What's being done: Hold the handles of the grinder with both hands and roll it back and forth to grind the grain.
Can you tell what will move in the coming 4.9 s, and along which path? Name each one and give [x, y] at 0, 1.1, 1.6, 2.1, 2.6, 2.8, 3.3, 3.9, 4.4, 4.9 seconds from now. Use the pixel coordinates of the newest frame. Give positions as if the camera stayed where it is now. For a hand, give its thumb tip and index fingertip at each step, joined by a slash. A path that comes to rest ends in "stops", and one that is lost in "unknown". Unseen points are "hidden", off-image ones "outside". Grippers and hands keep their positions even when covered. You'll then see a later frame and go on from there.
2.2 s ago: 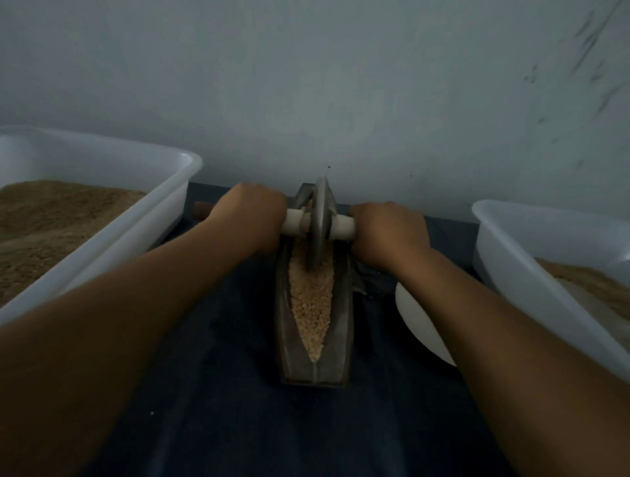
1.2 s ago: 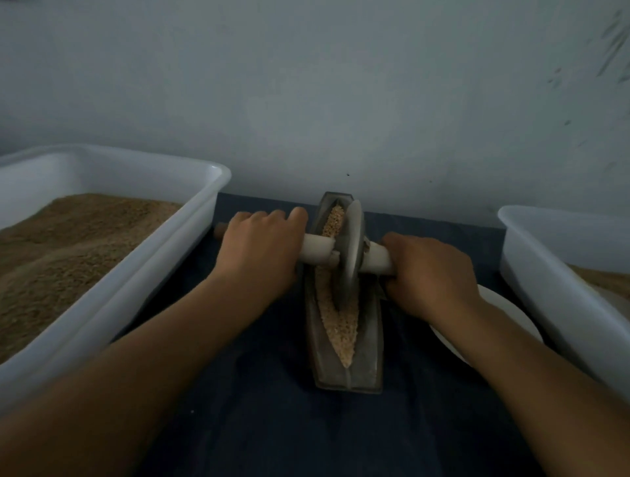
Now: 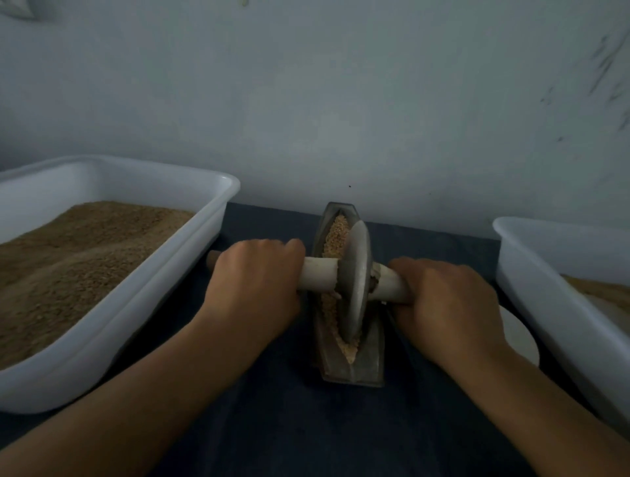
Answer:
metal grinding wheel with handles: [356, 279] [347, 251] [358, 278] [349, 246] [349, 249] [351, 262] [351, 264] [346, 233] [352, 264] [351, 265]
left hand: [300, 278]/[292, 257] [299, 257]/[296, 239] [308, 268]/[307, 253] [304, 244]/[306, 224] [300, 251]/[298, 234] [294, 262]/[296, 245] [292, 262]/[299, 244] [302, 238]/[303, 222] [301, 268]/[298, 245] [298, 270]/[294, 247]
right hand: [396, 303]/[395, 290] [376, 265]/[378, 255] [388, 297]/[387, 286] [378, 261]/[375, 249] [378, 262]/[377, 255] [384, 279]/[386, 270] [386, 281]/[389, 269] [374, 245]/[371, 234] [385, 281]/[393, 273] [383, 282]/[388, 265]

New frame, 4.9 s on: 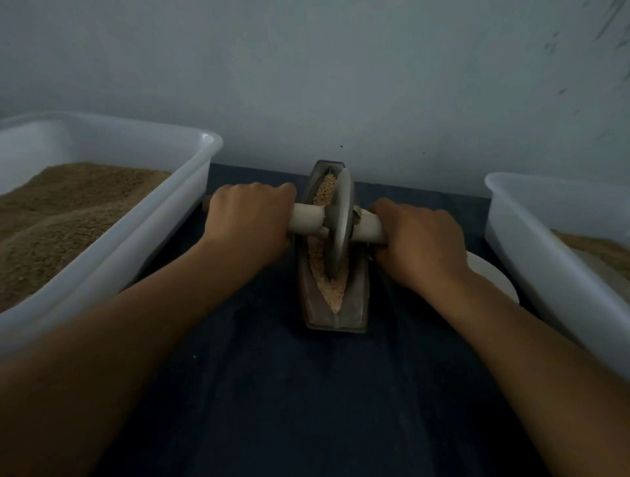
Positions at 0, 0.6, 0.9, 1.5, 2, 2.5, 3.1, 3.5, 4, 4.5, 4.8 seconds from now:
metal grinding wheel with handles: [340, 222] [338, 191] [335, 206] [337, 227] [336, 193] [338, 199] [350, 234] [336, 214] [340, 194] [340, 222] [343, 234]
left hand: [286, 229]/[280, 205] [290, 196]/[288, 180] [286, 214]/[279, 196] [281, 238]/[275, 216] [292, 202]/[294, 176] [291, 204]/[290, 187] [292, 240]/[293, 215] [286, 222]/[286, 199] [293, 187]/[295, 174] [284, 228]/[284, 207] [284, 245]/[285, 215]
right hand: [371, 239]/[377, 221] [362, 209]/[363, 195] [367, 220]/[369, 212] [375, 241]/[381, 231] [368, 199]/[365, 189] [368, 211]/[369, 205] [383, 257]/[385, 244] [372, 232]/[368, 204] [368, 213]/[370, 205] [369, 242]/[377, 231] [374, 256]/[378, 242]

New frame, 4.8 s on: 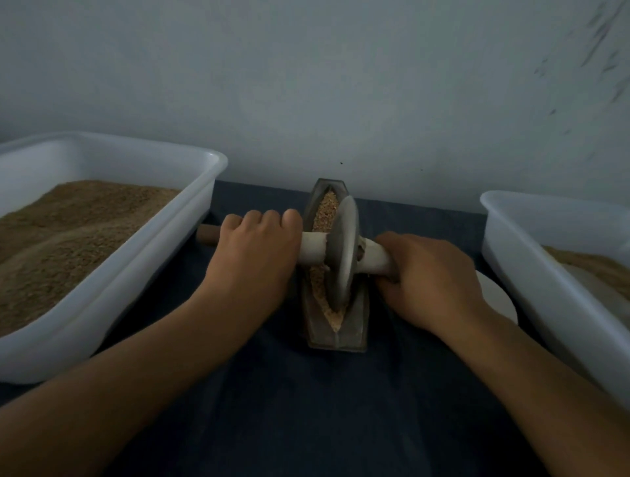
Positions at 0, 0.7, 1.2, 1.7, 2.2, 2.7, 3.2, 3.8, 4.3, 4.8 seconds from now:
metal grinding wheel with handles: [344, 252] [336, 208] [339, 231] [340, 243] [338, 211] [342, 223] [336, 247] [338, 210] [338, 221] [342, 248]
left hand: [286, 262]/[287, 233] [287, 214]/[287, 196] [286, 240]/[286, 220] [285, 253]/[286, 231] [288, 220]/[289, 196] [290, 223]/[291, 210] [276, 258]/[281, 234] [289, 214]/[295, 193] [285, 227]/[286, 214] [280, 250]/[281, 231]
right hand: [374, 273]/[377, 260] [362, 224]/[360, 211] [367, 251]/[369, 233] [374, 261]/[380, 246] [363, 227]/[358, 214] [368, 246]/[372, 235] [376, 263]/[381, 250] [361, 223]/[361, 212] [367, 233]/[371, 229] [372, 265]/[380, 254]

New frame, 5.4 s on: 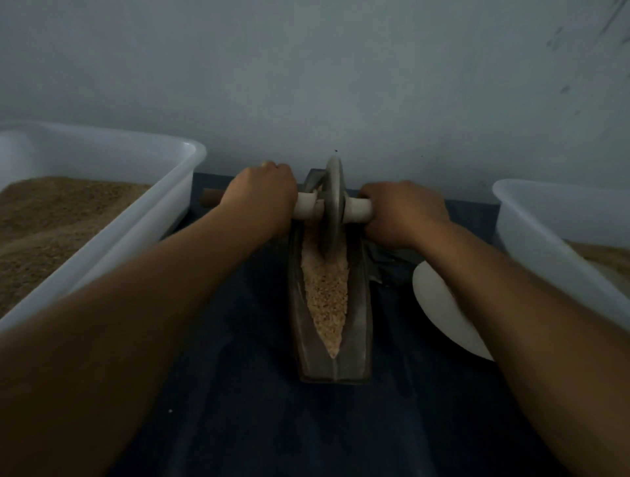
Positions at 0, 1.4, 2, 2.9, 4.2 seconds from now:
metal grinding wheel with handles: [333, 208] [335, 231] [327, 202] [331, 245] [337, 242]
left hand: [280, 213]/[276, 183] [273, 241]/[272, 217] [283, 216]/[275, 203] [270, 257]/[266, 234] [277, 247]/[278, 226]
right hand: [360, 221]/[359, 207] [370, 250]/[375, 230] [362, 213]/[360, 202] [380, 256]/[386, 243] [370, 263]/[371, 247]

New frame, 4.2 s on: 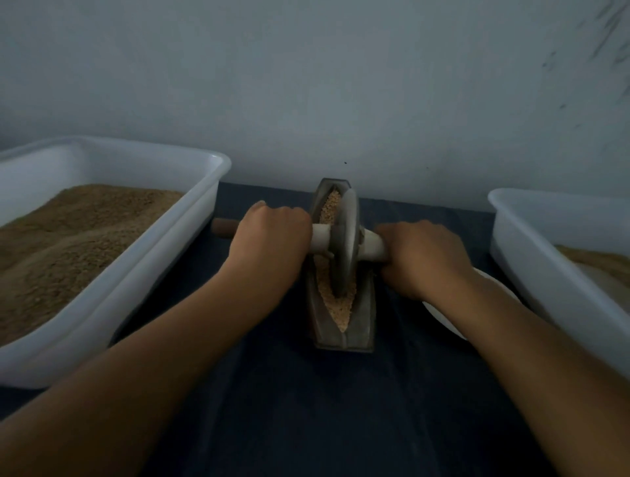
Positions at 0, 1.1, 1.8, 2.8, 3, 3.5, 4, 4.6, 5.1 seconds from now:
metal grinding wheel with handles: [345, 242] [341, 211] [350, 252] [345, 214] [344, 226] [354, 253] [346, 218] [343, 227] [350, 251]
left hand: [293, 245]/[294, 226] [293, 214]/[293, 205] [290, 246]/[294, 232] [294, 208]/[298, 202] [295, 231]/[296, 215] [299, 250]/[307, 227] [299, 225]/[303, 198] [292, 239]/[289, 215] [288, 262]/[286, 240]
right hand: [375, 261]/[376, 247] [368, 222]/[369, 209] [383, 272]/[391, 257] [369, 229]/[370, 221] [371, 239]/[373, 229] [382, 271]/[391, 261] [370, 232]/[372, 221] [375, 242]/[376, 231] [390, 270]/[396, 263]

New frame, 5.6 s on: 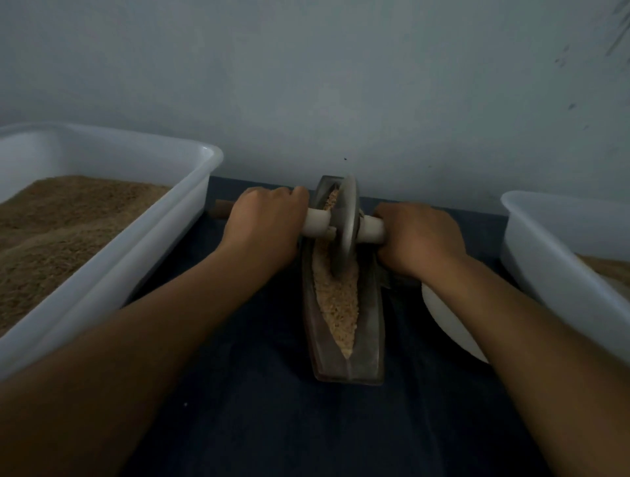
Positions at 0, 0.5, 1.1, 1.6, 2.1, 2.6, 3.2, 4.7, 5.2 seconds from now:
metal grinding wheel with handles: [345, 226] [343, 214] [351, 256] [344, 231] [340, 205] [344, 214] [348, 256] [347, 258] [347, 233]
left hand: [293, 227]/[294, 206] [290, 212]/[293, 197] [292, 260]/[293, 242] [299, 238]/[299, 209] [303, 210]/[303, 185] [290, 216]/[288, 204] [290, 265]/[282, 247] [287, 270]/[283, 245] [288, 235]/[289, 216]
right hand: [376, 243]/[378, 229] [373, 228]/[374, 222] [392, 284]/[402, 268] [379, 245]/[383, 228] [371, 215]/[371, 201] [374, 226]/[375, 218] [391, 282]/[409, 266] [398, 282]/[406, 267] [377, 250]/[383, 232]

